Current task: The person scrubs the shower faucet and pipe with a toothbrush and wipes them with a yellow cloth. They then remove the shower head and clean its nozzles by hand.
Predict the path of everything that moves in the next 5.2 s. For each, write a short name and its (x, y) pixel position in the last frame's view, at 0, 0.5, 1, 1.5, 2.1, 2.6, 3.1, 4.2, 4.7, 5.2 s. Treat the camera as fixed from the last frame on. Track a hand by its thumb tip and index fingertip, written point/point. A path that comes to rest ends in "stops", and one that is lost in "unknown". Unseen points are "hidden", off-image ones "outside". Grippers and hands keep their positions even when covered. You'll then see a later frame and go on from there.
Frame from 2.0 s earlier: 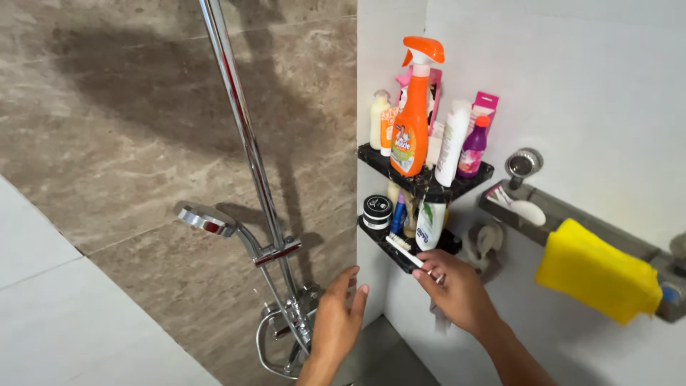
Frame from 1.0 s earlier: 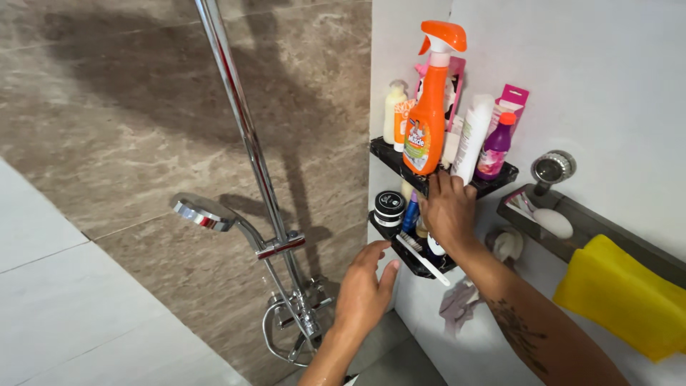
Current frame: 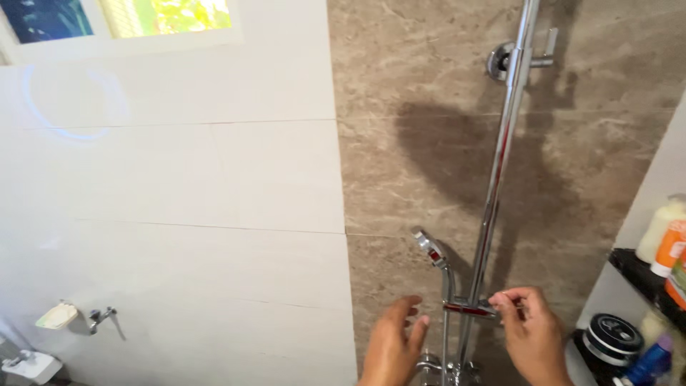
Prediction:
chrome handheld shower head with gray face: (431, 250) (431, 250) (423, 258) (411, 223) (388, 296) (446, 370) (453, 367) (459, 372) stops
thin metal pin: (495, 303) (496, 316) (555, 381) (548, 381) (470, 360) (469, 373) (485, 360) (474, 357) (471, 359) (476, 357)
left hand: (427, 318)/(418, 297) (421, 316)/(409, 295) (451, 281)/(447, 284) (443, 250)/(441, 246) (395, 332)/(385, 316) outside outside outside stops
right hand: (501, 297)/(505, 296) (502, 307)/(505, 306) (569, 369)/(570, 372) (566, 368)/(568, 370) (484, 339)/(484, 333) (496, 362)/(499, 357) (495, 364)/(510, 357) (487, 360)/(495, 350) (482, 364)/(485, 356) (489, 361)/(497, 355)

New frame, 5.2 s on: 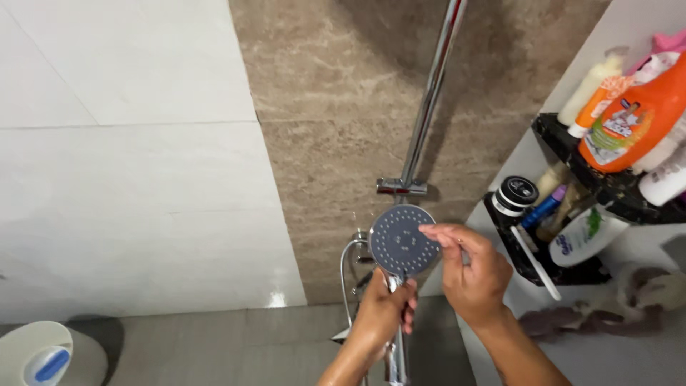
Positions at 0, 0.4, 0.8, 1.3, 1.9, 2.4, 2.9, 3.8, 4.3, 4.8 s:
chrome handheld shower head with gray face: (403, 246) (404, 246) (411, 237) (417, 234) (404, 232) (335, 234) (268, 256) (225, 274) (219, 276) (220, 277)
thin metal pin: (424, 233) (417, 232) (425, 226) (438, 222) (424, 220) (344, 222) (265, 249) (204, 275) (192, 288) (194, 285)
left hand: (411, 283)/(407, 277) (414, 280)/(410, 276) (421, 275)/(415, 272) (427, 273)/(422, 271) (415, 268)/(411, 264) (355, 266)/(347, 261) (302, 283)/(292, 279) (264, 298)/(253, 295) (258, 300)/(248, 296) (258, 299)/(248, 295)
right hand: (438, 234)/(447, 228) (428, 232)/(435, 225) (439, 230)/(443, 223) (453, 225)/(461, 218) (441, 220)/(450, 212) (360, 218)/(367, 209) (279, 238)/(282, 229) (212, 267)/(207, 257) (202, 275)/(200, 263) (204, 276)/(202, 265)

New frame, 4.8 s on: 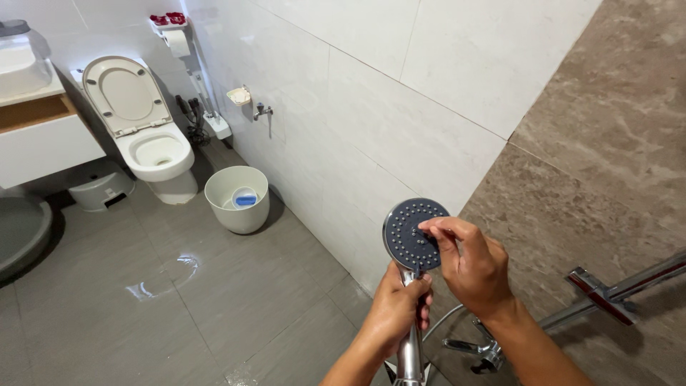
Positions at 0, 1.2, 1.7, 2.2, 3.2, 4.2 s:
right hand: (431, 229)/(442, 221) (424, 228)/(427, 224) (432, 230)/(439, 224) (431, 232)/(439, 226) (425, 231)/(431, 224) (427, 236)/(432, 230)

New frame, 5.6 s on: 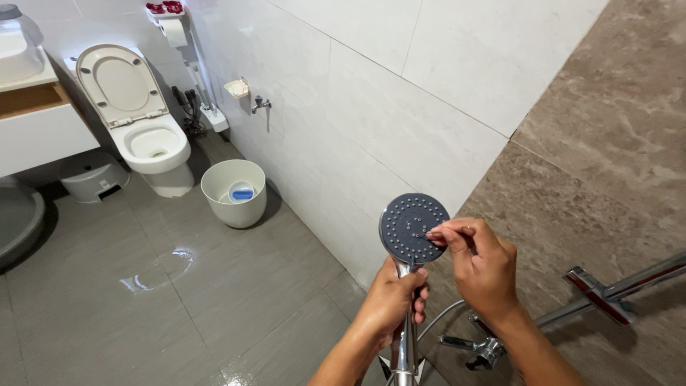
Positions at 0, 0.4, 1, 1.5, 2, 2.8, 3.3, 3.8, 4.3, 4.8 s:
thin metal pin: (430, 236) (427, 236) (426, 236) (433, 234) (419, 223) (412, 221) stops
right hand: (448, 229)/(447, 228) (436, 235)/(437, 230) (433, 235)/(432, 230) (442, 232)/(442, 228) (434, 219)/(433, 216) (421, 223)/(423, 217) (416, 218)/(416, 213) (424, 214)/(424, 212) (418, 215)/(419, 212) (412, 219)/(415, 215)

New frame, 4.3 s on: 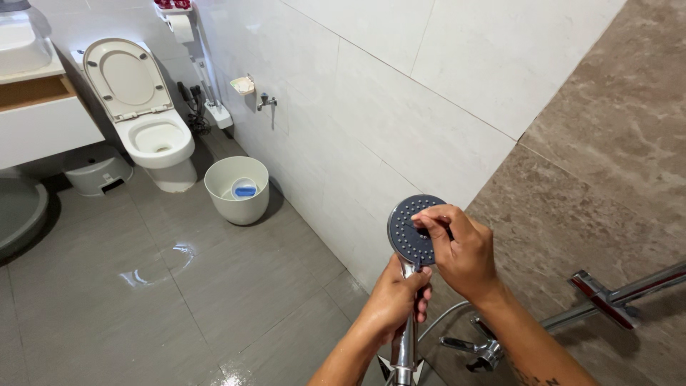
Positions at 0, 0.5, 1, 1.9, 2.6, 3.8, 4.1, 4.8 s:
right hand: (425, 217)/(426, 214) (420, 221)/(422, 217) (434, 214)/(433, 211) (418, 228)/(420, 223) (425, 224)/(424, 223) (420, 229)/(423, 226) (416, 235)/(417, 229) (426, 229)/(426, 226)

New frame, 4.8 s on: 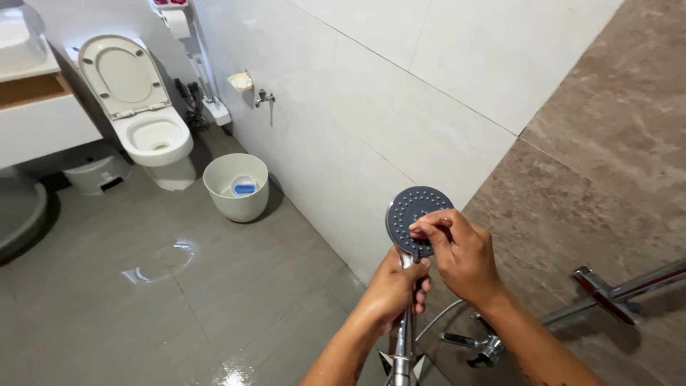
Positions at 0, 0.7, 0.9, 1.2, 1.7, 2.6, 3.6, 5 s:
chrome handheld shower head with gray face: (417, 227) (415, 228) (415, 226) (413, 218) (415, 214) stops
left hand: (426, 262)/(423, 252) (422, 264)/(416, 254) (423, 263)/(416, 250) (422, 252)/(419, 245) (425, 246)/(421, 245) (424, 246)/(424, 240) (422, 244)/(422, 243) (421, 244)/(420, 238)

